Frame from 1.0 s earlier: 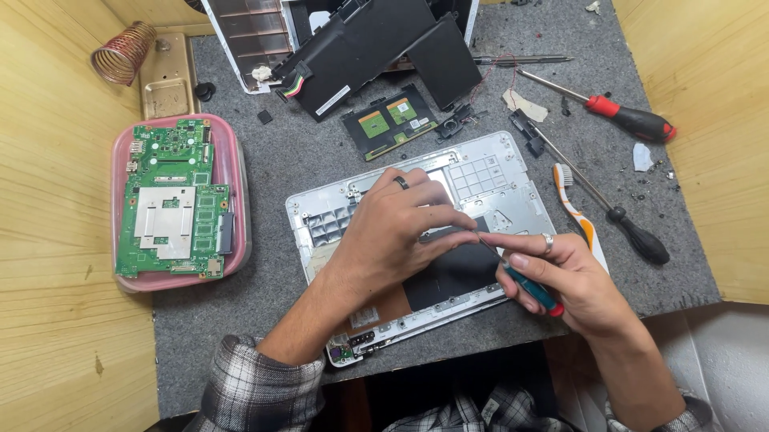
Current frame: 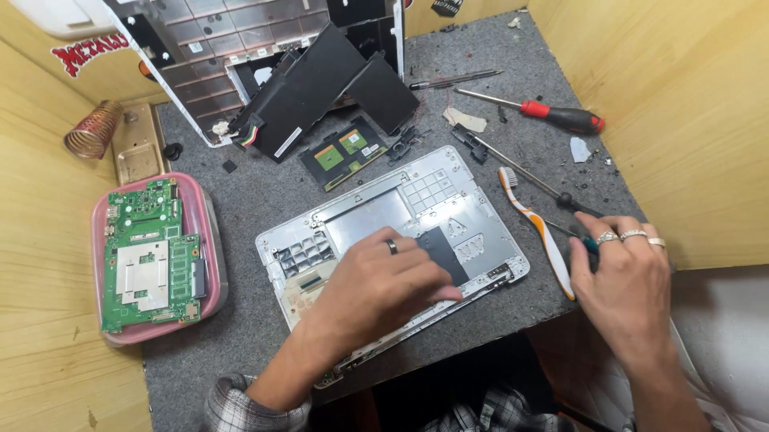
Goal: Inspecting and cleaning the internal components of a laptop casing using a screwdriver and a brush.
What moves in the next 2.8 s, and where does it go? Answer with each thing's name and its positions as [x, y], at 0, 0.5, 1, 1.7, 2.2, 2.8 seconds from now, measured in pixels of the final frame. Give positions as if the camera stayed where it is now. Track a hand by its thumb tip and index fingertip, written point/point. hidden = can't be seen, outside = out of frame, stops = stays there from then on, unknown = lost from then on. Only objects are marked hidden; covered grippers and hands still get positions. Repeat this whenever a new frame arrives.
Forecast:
orange and white toothbrush: [541, 228] [552, 215] [462, 240] [472, 226] [465, 230] [467, 234]
left hand: [464, 295]/[439, 288] [519, 404]/[480, 375] [473, 316]/[472, 322] [455, 294]/[466, 284] [469, 295]/[461, 300] [457, 299]/[469, 277]
right hand: [577, 241]/[579, 213] [567, 250]/[559, 212] [502, 272]/[467, 239] [527, 245]/[478, 224] [519, 252]/[471, 228] [516, 269]/[470, 235]

